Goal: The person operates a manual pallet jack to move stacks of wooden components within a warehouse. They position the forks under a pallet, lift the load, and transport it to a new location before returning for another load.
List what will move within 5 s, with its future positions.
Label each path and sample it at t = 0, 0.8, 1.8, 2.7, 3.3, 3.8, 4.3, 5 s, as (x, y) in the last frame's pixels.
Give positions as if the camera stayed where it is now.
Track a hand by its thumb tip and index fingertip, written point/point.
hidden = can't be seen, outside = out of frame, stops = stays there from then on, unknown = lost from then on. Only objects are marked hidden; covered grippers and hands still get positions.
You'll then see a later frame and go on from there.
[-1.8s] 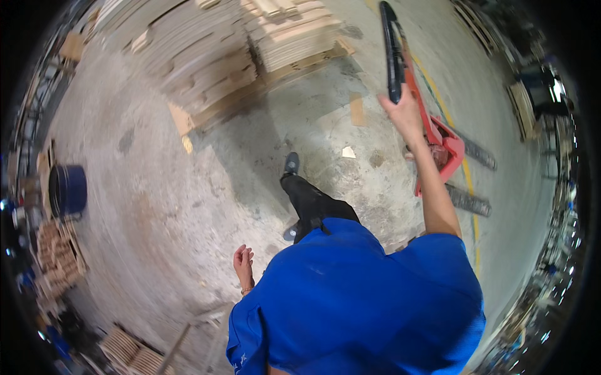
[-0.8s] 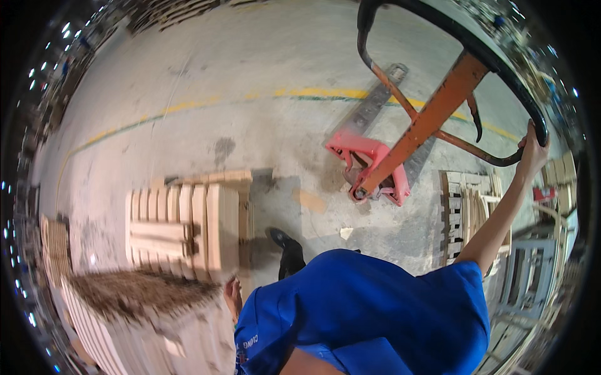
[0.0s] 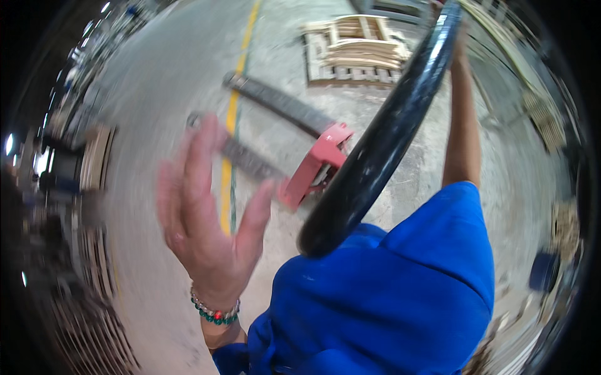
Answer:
red manual pallet jack: (317, 164) (196, 167) (187, 319) (143, 368) outside outside outside outside
left hand: (274, 199)/(194, 135) (140, 38)/(181, 42) (165, 309)/(166, 293) (124, 345)/(125, 337) (109, 353)/(110, 347) (111, 366)/(111, 360) outside outside
right hand: (428, 10)/(429, 8) (459, 149)/(482, 141) (200, 347)/(208, 347) outside outside outside outside outside

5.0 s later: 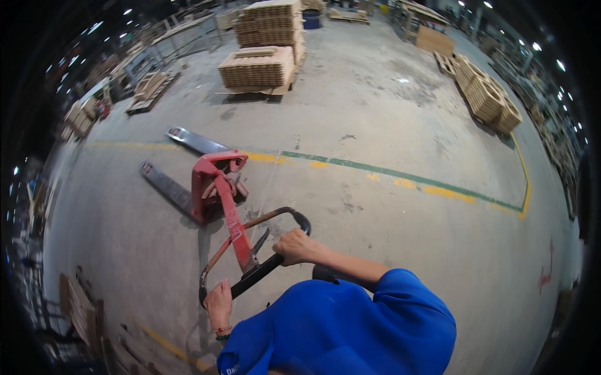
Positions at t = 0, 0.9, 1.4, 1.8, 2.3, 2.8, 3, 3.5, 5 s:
red manual pallet jack: (214, 183) (351, 215) (364, 254) (406, 283) (334, 224) (273, 209) (272, 205) (234, 249) (102, 298)
left hand: (224, 281)/(225, 290) outside/(216, 363) (171, 360)/(169, 337) outside/(110, 365) (140, 339)/(134, 339) (201, 344)/(185, 371) (196, 354)/outside (152, 363)/outside (50, 319)/(49, 320)
right hand: (284, 258)/(286, 252) (379, 245)/(381, 204) (344, 206)/(351, 181) (357, 143)/(369, 120) (274, 100)/(283, 86) (150, 159)/(155, 146) (136, 159)/(139, 147) (103, 207)/(105, 194) (44, 263)/(42, 257)

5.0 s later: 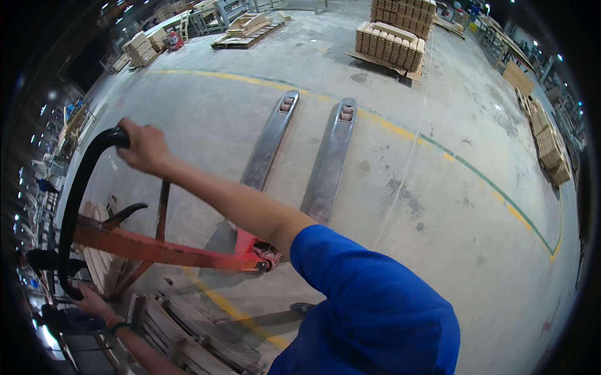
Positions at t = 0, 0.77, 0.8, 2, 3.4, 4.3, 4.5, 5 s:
red manual pallet jack: (255, 246) (168, 160) (167, 155) (185, 64) (253, 24) (327, 11) (339, 11) outside
left hand: (75, 276)/(70, 276) (83, 144)/(80, 141) (84, 139)/(82, 136) (165, 32)/(166, 30) outside outside outside outside
right hand: (120, 148)/(122, 130) (126, 81)/(131, 74) (127, 78)/(132, 72) (173, 26)/(174, 20) outside outside outside outside

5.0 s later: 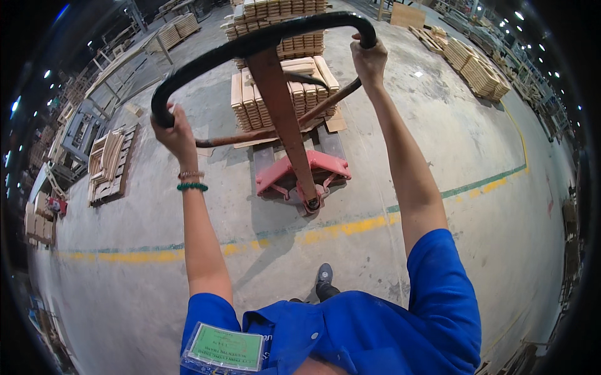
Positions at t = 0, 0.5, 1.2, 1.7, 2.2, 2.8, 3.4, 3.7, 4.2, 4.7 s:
red manual pallet jack: (302, 173) (252, 159) (260, 155) (249, 156) (240, 179) (261, 161) (262, 162) (260, 176) (268, 155) (267, 180)
left hand: (178, 106)/(173, 107) (203, 207)/(198, 199) (257, 289)/(255, 283) (244, 263)/(239, 261) (240, 246)/(233, 240) (264, 291)/(262, 287) (258, 278)/(256, 279) (252, 257)/(248, 249) (262, 283)/(259, 281) (237, 184)/(226, 176)
right hand: (355, 45)/(355, 39) (348, 172)/(350, 165) (313, 286)/(317, 283) (306, 260)/(308, 256) (309, 241)/(306, 231) (320, 285)/(320, 282) (319, 272)/(321, 275) (319, 250)/(320, 246) (319, 279)/(320, 280) (304, 169)/(315, 160)

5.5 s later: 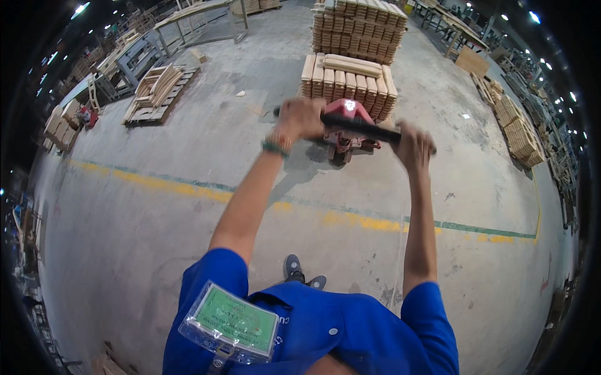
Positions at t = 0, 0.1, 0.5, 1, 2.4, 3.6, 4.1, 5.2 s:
red manual pallet jack: (347, 131) (342, 123) (347, 115) (362, 115) (362, 143) (298, 211) (285, 249) (172, 329)
pallet stacked with wooden slats: (352, 60) (352, 60) (352, 60) (352, 60) (352, 60) (326, 99) (323, 111) (183, 229)
left hand: (328, 134)/(323, 124) (317, 188)/(316, 182) (306, 190)/(305, 178) (304, 242)/(298, 240) (323, 154)/(317, 143) (277, 260)/(279, 253) (269, 299)/(270, 291) (175, 365)/(173, 363)
right hand: (393, 141)/(399, 135) (380, 200)/(383, 199) (371, 201)/(375, 195) (358, 253)/(360, 255) (381, 164)/(388, 158) (334, 279)/(340, 273) (328, 319)/(334, 316) outside

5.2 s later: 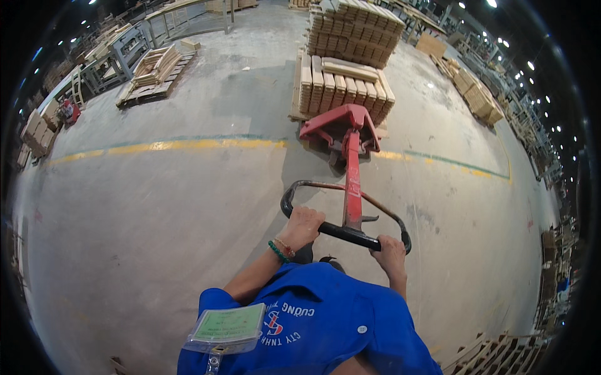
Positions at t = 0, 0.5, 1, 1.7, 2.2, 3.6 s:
red manual pallet jack: (347, 129) (350, 148) (310, 164) (279, 159) (273, 164) (305, 132)
pallet stacked with wooden slats: (347, 64) (351, 90) (288, 68) (230, 35) (223, 38) (318, 36)
left hand: (315, 230)/(316, 224) (317, 236)/(318, 230) (253, 282)/(254, 277) (214, 299)/(214, 294) (205, 306)/(202, 297) (394, 25)/(389, 11)
right hand: (372, 248)/(380, 247) (367, 259)/(373, 258) (324, 327)/(334, 328) (282, 368)/(296, 371) outside (522, 213)/(512, 222)

